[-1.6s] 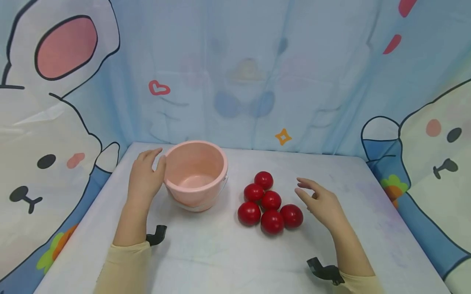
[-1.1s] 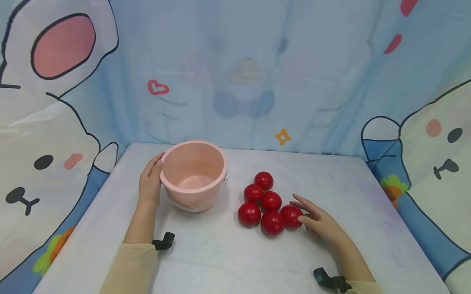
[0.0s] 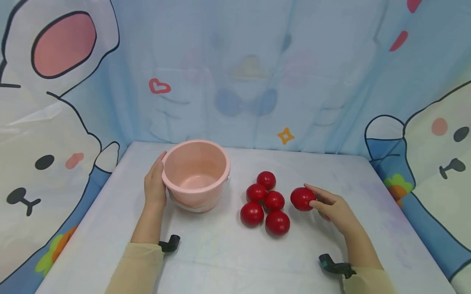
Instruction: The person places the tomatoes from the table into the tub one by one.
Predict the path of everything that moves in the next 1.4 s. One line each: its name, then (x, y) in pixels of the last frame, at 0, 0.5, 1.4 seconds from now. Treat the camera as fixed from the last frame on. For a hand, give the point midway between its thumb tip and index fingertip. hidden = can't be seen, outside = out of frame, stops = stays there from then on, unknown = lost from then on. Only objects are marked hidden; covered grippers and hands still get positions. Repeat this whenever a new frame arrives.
red tomato: (302, 198) (262, 153) (185, 167)
right hand: (316, 190) (278, 146) (195, 159)

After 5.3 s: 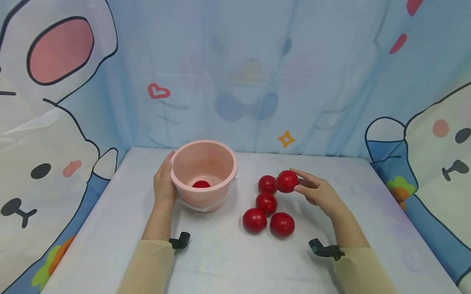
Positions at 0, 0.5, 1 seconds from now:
red tomato: (287, 181) (259, 144) (212, 142)
right hand: (303, 176) (276, 139) (231, 135)

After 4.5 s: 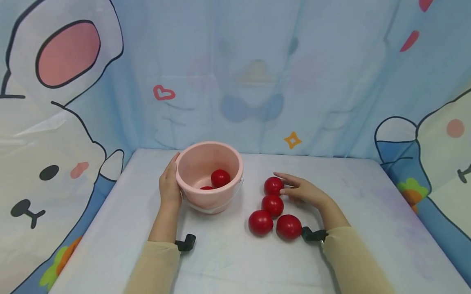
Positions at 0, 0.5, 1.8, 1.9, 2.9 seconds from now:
red tomato: (274, 186) (274, 186) (277, 171) (278, 165) (232, 136)
right hand: (289, 181) (288, 182) (293, 166) (294, 160) (250, 131)

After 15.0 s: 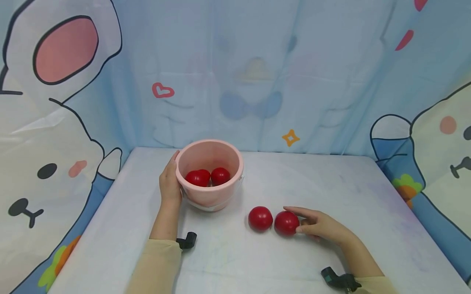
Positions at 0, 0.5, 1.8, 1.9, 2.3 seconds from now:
red tomato: (286, 223) (287, 223) (279, 170) (275, 163) (252, 146)
right hand: (301, 216) (301, 216) (294, 164) (290, 158) (269, 141)

